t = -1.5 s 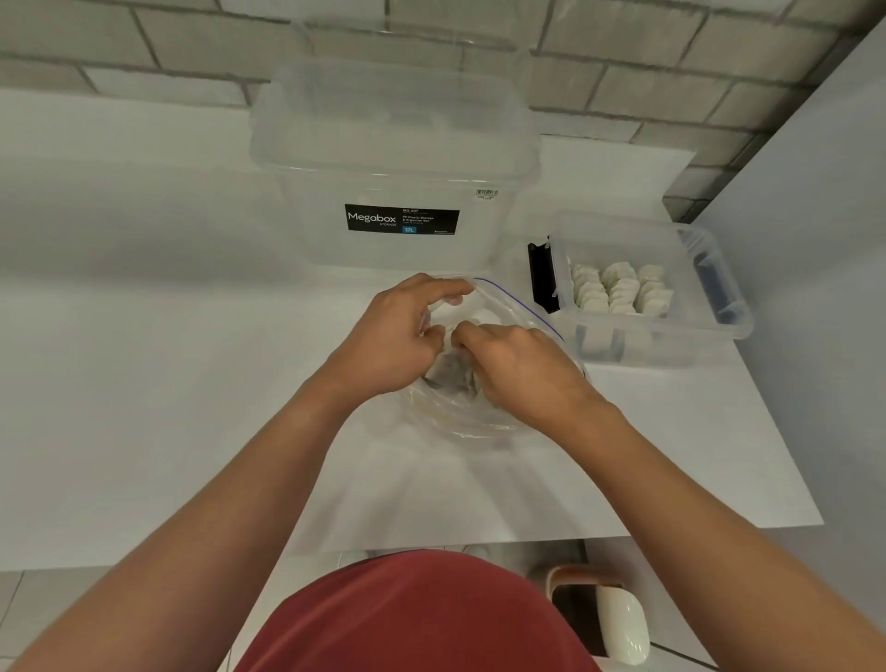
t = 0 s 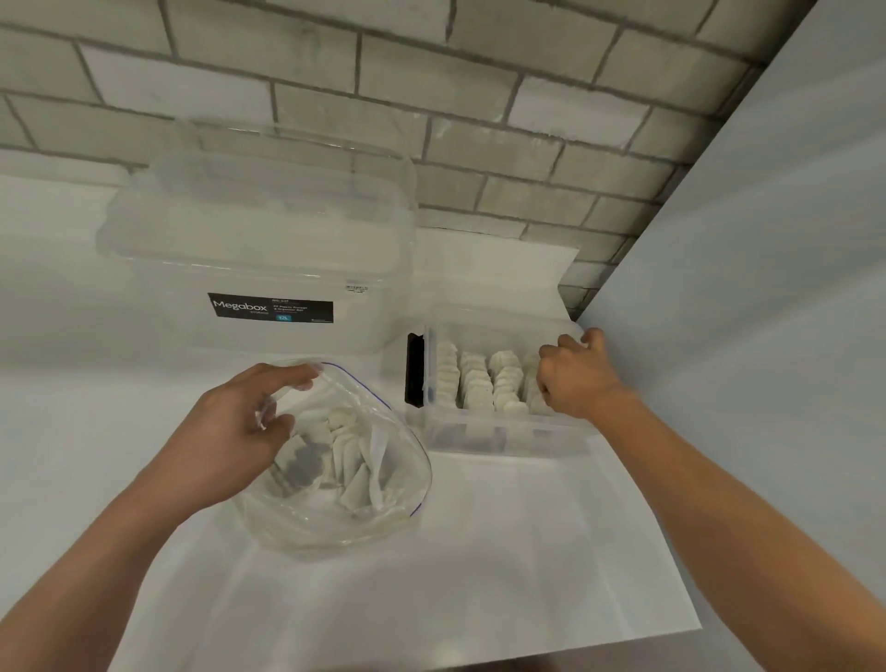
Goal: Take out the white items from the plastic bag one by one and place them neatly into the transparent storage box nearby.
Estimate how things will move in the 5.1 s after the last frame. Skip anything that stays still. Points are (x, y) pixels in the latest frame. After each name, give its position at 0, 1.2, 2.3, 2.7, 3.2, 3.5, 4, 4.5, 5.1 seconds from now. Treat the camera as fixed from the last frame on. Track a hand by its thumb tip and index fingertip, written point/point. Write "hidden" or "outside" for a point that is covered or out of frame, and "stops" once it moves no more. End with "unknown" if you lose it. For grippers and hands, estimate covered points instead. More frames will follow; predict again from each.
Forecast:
clear zip plastic bag: (336, 457) (324, 465) (315, 469) (330, 461) (331, 460) (330, 455) (334, 453) (314, 463) (324, 468)
small white sachet: hidden hidden (314, 447) (444, 374) (535, 388) (533, 389) (536, 391) hidden hidden
left hand: (289, 419)/(320, 383) (275, 435)/(310, 385) (274, 424)/(313, 374) (276, 416)/(312, 367) (279, 420)/(311, 375) (277, 419)/(307, 373) (281, 414)/(314, 371) (271, 424)/(308, 374) (275, 438)/(320, 386)
right hand: (562, 384)/(558, 391) (328, 468)/(307, 476) (334, 442)/(328, 452) (472, 365)/(467, 364) (552, 390)/(548, 394) (558, 390)/(555, 391) (552, 386)/(553, 383) (326, 459)/(318, 462) (328, 442)/(324, 448)

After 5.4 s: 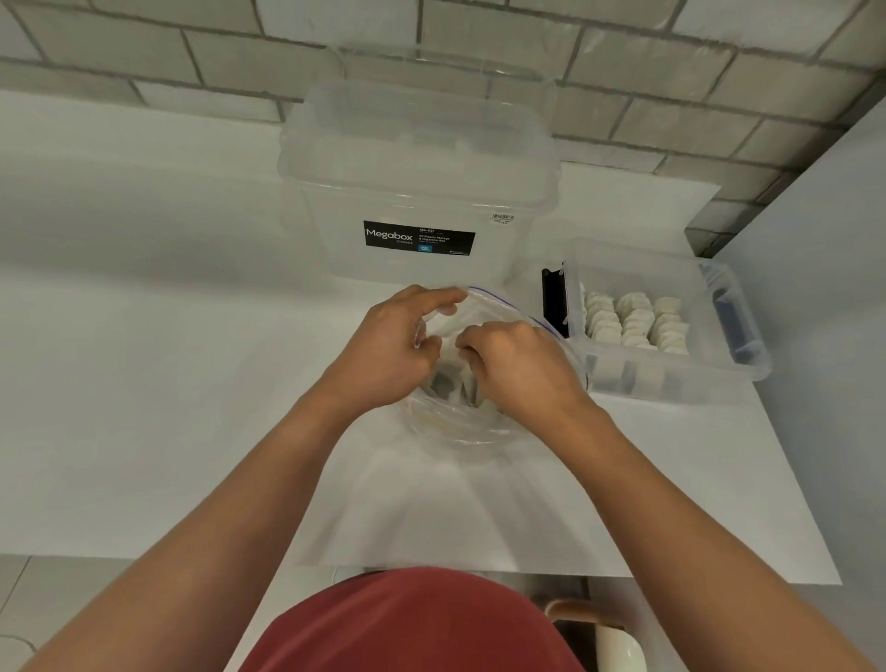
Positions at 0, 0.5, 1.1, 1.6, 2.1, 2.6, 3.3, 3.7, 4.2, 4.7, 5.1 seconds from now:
clear zip plastic bag: (485, 374) (490, 372) (489, 362) (483, 360) (492, 368) (477, 394) (479, 380) (474, 383) (491, 399) (498, 402) (500, 386)
small white sachet: hidden (634, 285) (678, 333) (666, 333) hidden hidden hidden hidden hidden hidden hidden
small white sachet: hidden hidden hidden hidden hidden hidden hidden (491, 355) (487, 352) (488, 343) (623, 297)
left hand: (432, 339)/(466, 293) (437, 338)/(471, 293) (442, 329)/(480, 289) (435, 325)/(466, 286) (438, 334)/(471, 292) (425, 380)/(463, 324) (428, 358)/(463, 301) (468, 317)/(470, 307) (496, 373)/(495, 340) (498, 361)/(500, 345) (498, 346)/(494, 305)
right hand: (478, 353)/(471, 360) (683, 260)/(671, 257) (710, 338)/(703, 347) (704, 341)/(701, 352) (643, 299)/(639, 290) (462, 398)/(465, 411) (476, 380)/(459, 377) (517, 365)/(515, 357) (516, 339)/(481, 330) (502, 329)/(486, 323) (657, 286)/(639, 284)

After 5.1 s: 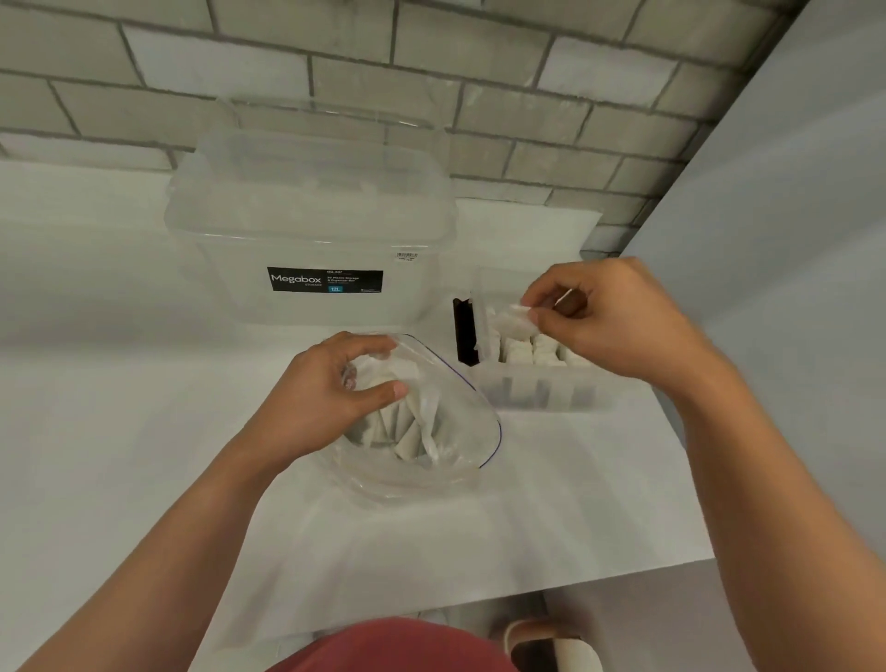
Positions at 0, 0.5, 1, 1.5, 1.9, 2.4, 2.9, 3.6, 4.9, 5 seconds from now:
clear zip plastic bag: (413, 420) (413, 406) (407, 401) (403, 405) (375, 422) (361, 430) (357, 434) (358, 449) (396, 417) (395, 416)
small white sachet: (512, 323) (579, 350) (570, 350) (575, 351) hidden hidden hidden hidden hidden hidden
small white sachet: hidden hidden hidden hidden hidden hidden hidden (351, 429) (533, 272) (523, 281)
left hand: (406, 380)/(399, 341) (397, 364)/(391, 333) (385, 358)/(380, 331) (344, 374)/(373, 334) (336, 424)/(366, 353) (292, 453)/(341, 356) (301, 448)/(339, 383) (353, 461)/(364, 418) (381, 397)/(369, 349) (380, 395)/(367, 350)
right hand: (539, 311)/(524, 310) (607, 361)/(599, 373) (598, 356)/(591, 370) (580, 343)/(582, 333) (385, 425)/(370, 429) (334, 453)/(338, 456) (326, 444)/(330, 458) (375, 408)/(348, 405) (562, 265)/(550, 260) (548, 272)/(537, 270)

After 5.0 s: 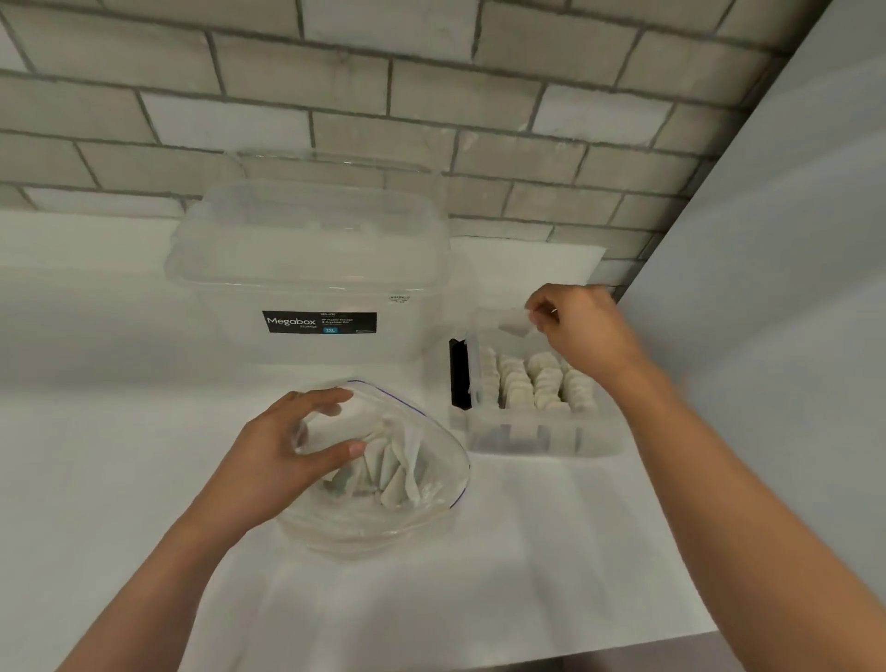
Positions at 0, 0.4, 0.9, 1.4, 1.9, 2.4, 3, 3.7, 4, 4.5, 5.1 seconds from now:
clear zip plastic bag: (377, 467) (379, 466) (377, 463) (351, 463) (350, 451) (355, 460) (356, 455) (382, 451) (373, 455) (381, 452) (368, 456)
small white sachet: (516, 323) (490, 351) (491, 350) (488, 346) (488, 346) (488, 346) (488, 346) (488, 346) hidden hidden hidden
small white sachet: hidden hidden hidden hidden hidden hidden hidden (526, 319) (498, 360) (490, 364) (488, 350)
left hand: (362, 444)/(350, 397) (359, 442)/(350, 395) (336, 439)/(349, 394) (298, 448)/(338, 387) (279, 435)/(327, 377) (295, 445)/(344, 386) (301, 441)/(343, 381) (318, 439)/(355, 374) (300, 446)/(338, 382) (311, 441)/(347, 379) (304, 448)/(341, 383)
right hand: (542, 313)/(531, 311) (516, 338)/(496, 344) (496, 323)/(507, 328) (350, 449)/(341, 449) (336, 441)/(326, 432) (387, 456)/(378, 468) (355, 449)/(344, 446) (540, 307)/(536, 299) (511, 342)/(498, 338) (493, 344)/(490, 342) (377, 431)/(372, 426)

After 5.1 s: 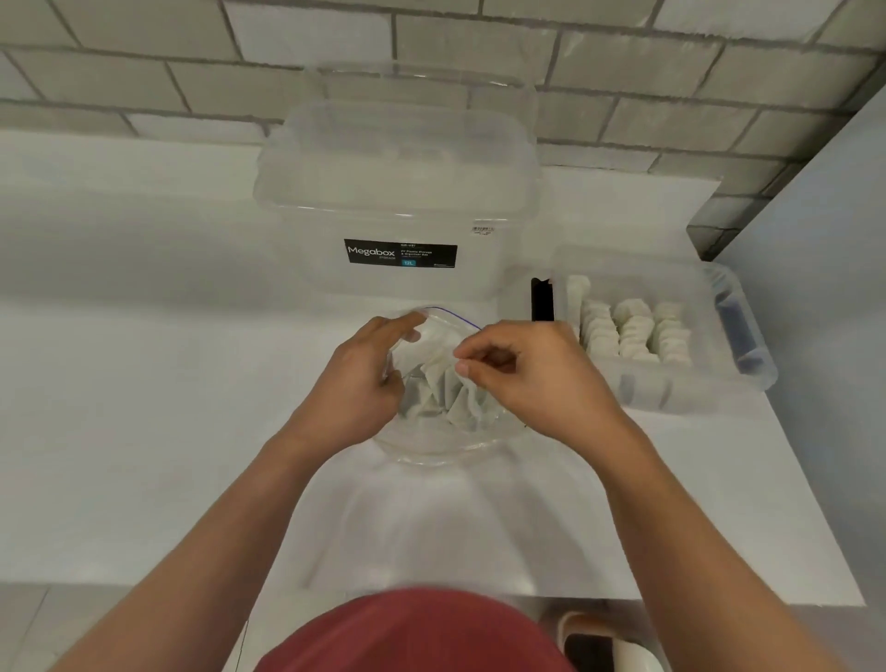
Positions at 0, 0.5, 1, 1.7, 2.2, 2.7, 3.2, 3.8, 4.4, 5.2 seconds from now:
clear zip plastic bag: (448, 388) (447, 395) (449, 396) (452, 397) (464, 404) (475, 392) (471, 385) (473, 382) (457, 391) (471, 398)
small white sachet: hidden hidden hidden (450, 380) (462, 377) (622, 244) (572, 309) (573, 295) stops
left hand: (387, 375)/(424, 314) (388, 378)/(424, 321) (391, 384)/(428, 323) (429, 394)/(441, 323) (455, 393)/(452, 383) (457, 369)/(450, 317) (450, 358)/(445, 309) (408, 363)/(446, 311) (390, 372)/(438, 320) (421, 376)/(454, 327)
right hand: (462, 363)/(457, 359) (421, 393)/(406, 397) (405, 409)/(406, 411) (474, 380)/(474, 382) (477, 377)/(473, 356) (653, 241)/(643, 234) (582, 295)/(575, 296) (593, 278)/(598, 274) (456, 417)/(471, 403) (478, 397)/(462, 373)

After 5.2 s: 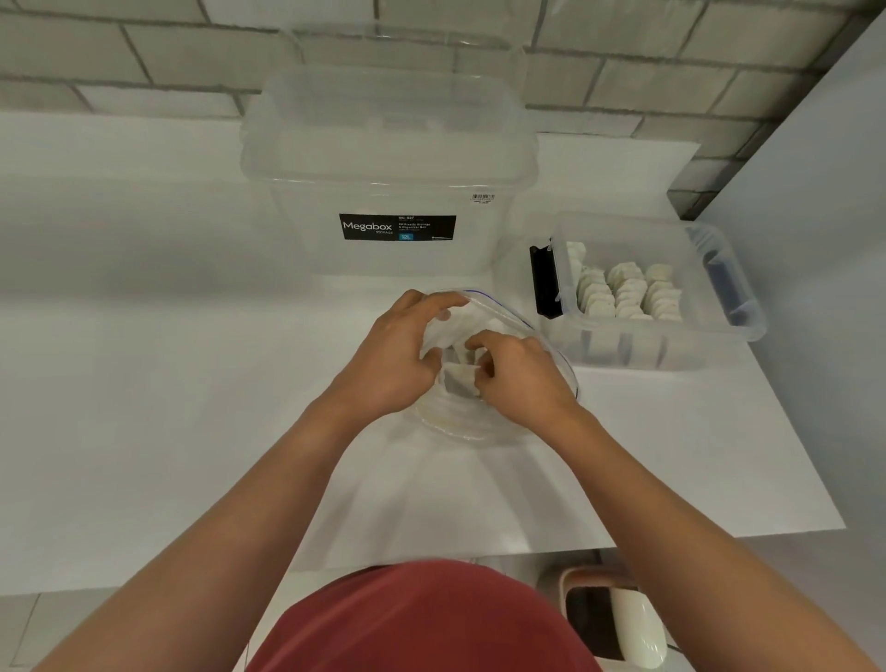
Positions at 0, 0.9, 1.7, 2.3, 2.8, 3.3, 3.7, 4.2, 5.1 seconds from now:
clear zip plastic bag: (485, 367) (507, 364) (507, 362) (502, 356) (480, 355) (488, 371) (473, 371) (476, 360) (486, 365)
small white sachet: hidden hidden (621, 223) (575, 286) (577, 261) stops
left hand: (432, 350)/(463, 298) (426, 346)/(476, 292) (441, 342)/(474, 299) (436, 335)/(464, 289) (432, 368)/(455, 281) (408, 379)/(445, 319) (405, 403)/(429, 327) (436, 383)/(445, 314) (456, 361)/(456, 351)
right hand: (487, 367)/(468, 345) (476, 368)/(468, 363) (642, 211)/(642, 215) (577, 271)/(568, 274) (493, 374)/(490, 382) (505, 379)/(562, 420) (498, 382)/(483, 390) (474, 357)/(468, 350) (461, 347)/(457, 344)

